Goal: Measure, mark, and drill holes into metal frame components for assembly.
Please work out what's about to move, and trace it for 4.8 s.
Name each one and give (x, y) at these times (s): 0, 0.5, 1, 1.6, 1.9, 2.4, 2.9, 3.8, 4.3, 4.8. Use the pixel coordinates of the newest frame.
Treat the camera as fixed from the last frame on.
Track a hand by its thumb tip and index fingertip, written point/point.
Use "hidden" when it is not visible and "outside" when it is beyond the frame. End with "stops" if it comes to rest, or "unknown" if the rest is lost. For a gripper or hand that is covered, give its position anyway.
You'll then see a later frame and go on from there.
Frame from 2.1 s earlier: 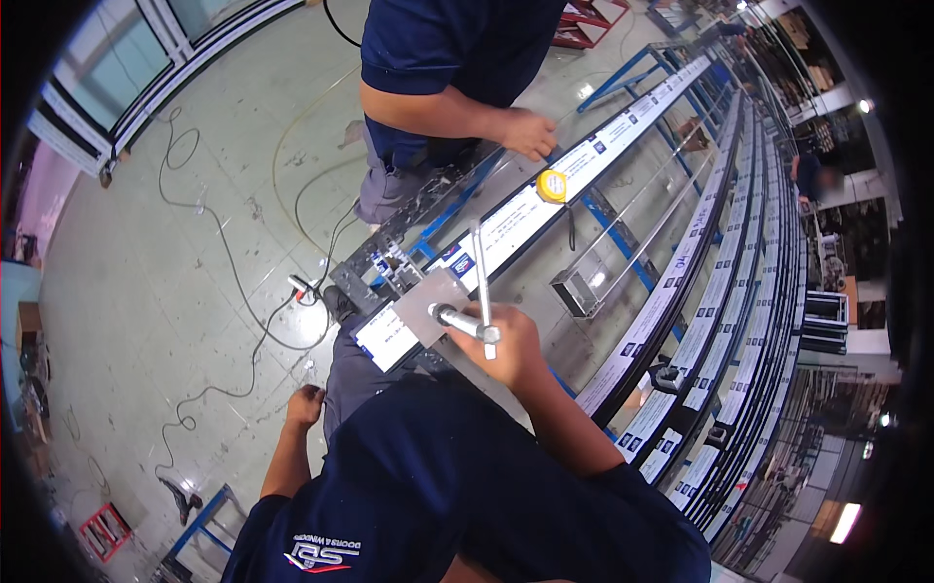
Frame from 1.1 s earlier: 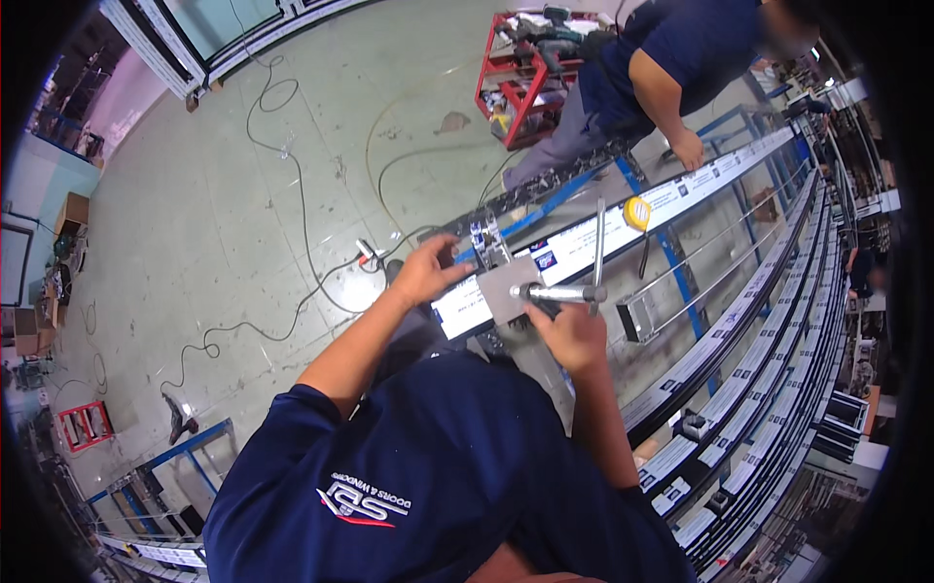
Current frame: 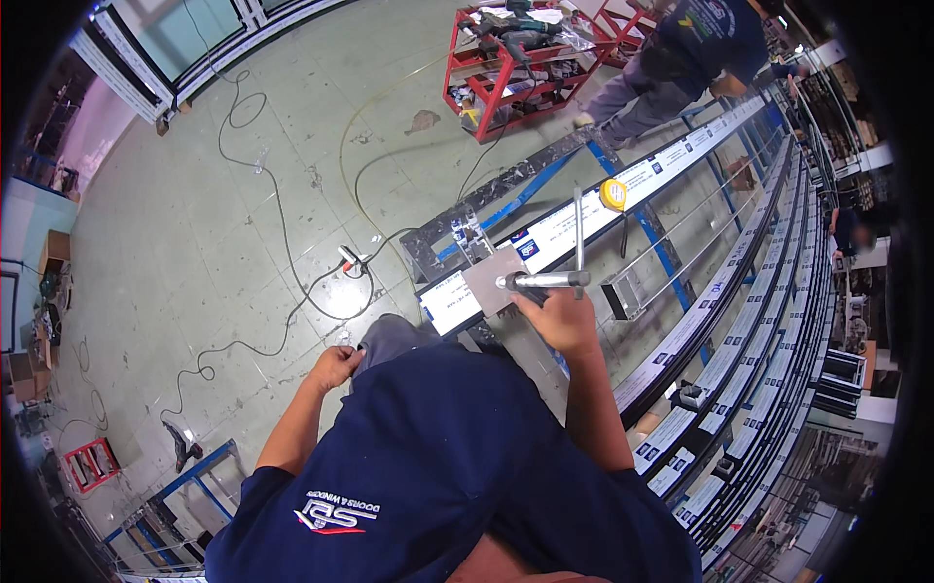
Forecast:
left hand: (364, 356)/(355, 370) (322, 350)/(319, 350) (442, 240)/(440, 234) (409, 247)/(412, 248) (350, 353)/(348, 358) (371, 379)/(366, 381) (358, 363)/(354, 364) (354, 373)/(345, 369) (360, 376)/(352, 373) (360, 372)/(354, 370)

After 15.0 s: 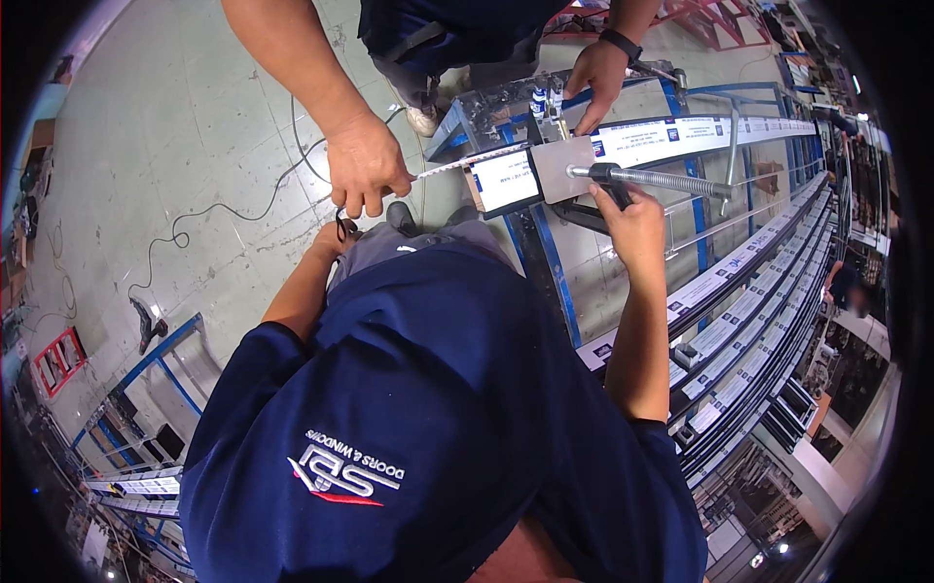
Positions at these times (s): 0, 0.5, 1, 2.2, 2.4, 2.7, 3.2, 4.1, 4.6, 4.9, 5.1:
left hand: (363, 235)/(354, 233) (366, 243)/(358, 243) (364, 243)/(360, 247) (362, 247)/(362, 247) (364, 250)/(363, 245) (364, 245)/(359, 246) (363, 246)/(359, 247) (303, 221)/(307, 224) (508, 179)/(551, 164) (569, 140)/(563, 138) (547, 95)/(528, 94)

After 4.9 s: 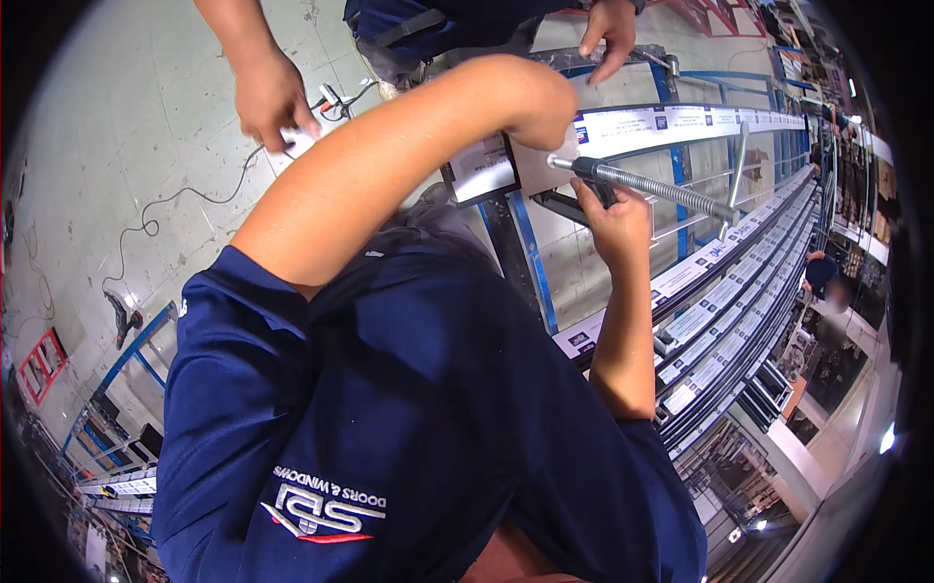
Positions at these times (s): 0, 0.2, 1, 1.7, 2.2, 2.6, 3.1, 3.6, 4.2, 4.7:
black C-clamp with silver screw: (597, 176) (598, 177) (595, 176) (597, 177) (597, 177) (597, 176) (597, 176) (597, 176) (596, 176) (670, 197)
left hand: (554, 131)/(546, 126) (531, 79)/(509, 76) (505, 121)/(504, 116) stops

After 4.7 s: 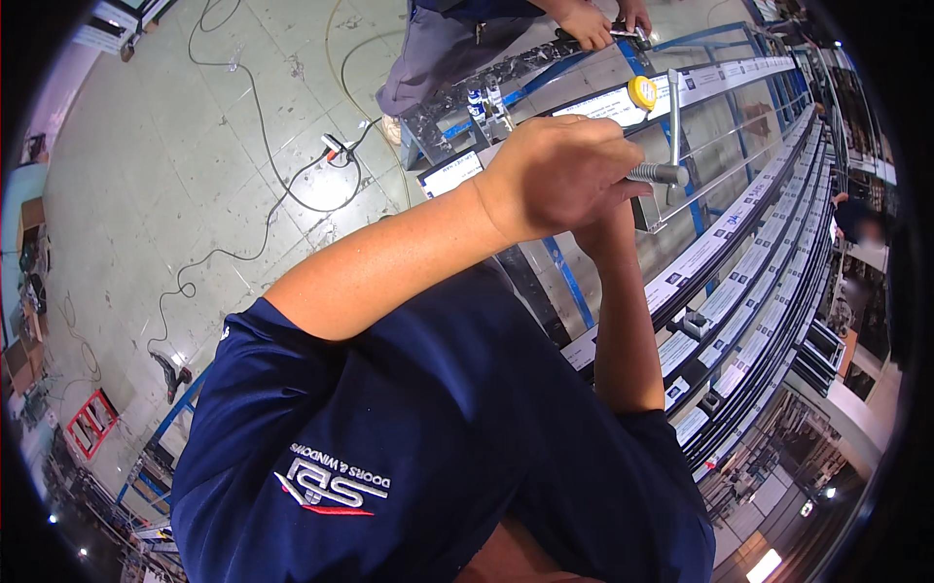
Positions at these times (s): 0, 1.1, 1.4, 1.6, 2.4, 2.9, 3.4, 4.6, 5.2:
black C-clamp with silver screw: (642, 173) (568, 177) (567, 171) (671, 156) (639, 180) (621, 194) (601, 199) (539, 182) (551, 171)
left hand: (634, 196)/(635, 163) (670, 207)/(699, 184) (681, 211)/(703, 175) (726, 245)/(703, 160) (683, 208)/(678, 183) (656, 203)/(664, 195) (700, 266)/(731, 215) (669, 154)/(637, 79) (342, 225)/(343, 226)
right hand: (564, 187)/(565, 164) (549, 186)/(561, 169) (550, 187)/(562, 171) (549, 175)/(570, 143) (566, 187)/(587, 156) (557, 187)/(568, 155) (560, 194)/(572, 180) (582, 215)/(585, 184) (620, 88)/(647, 79)

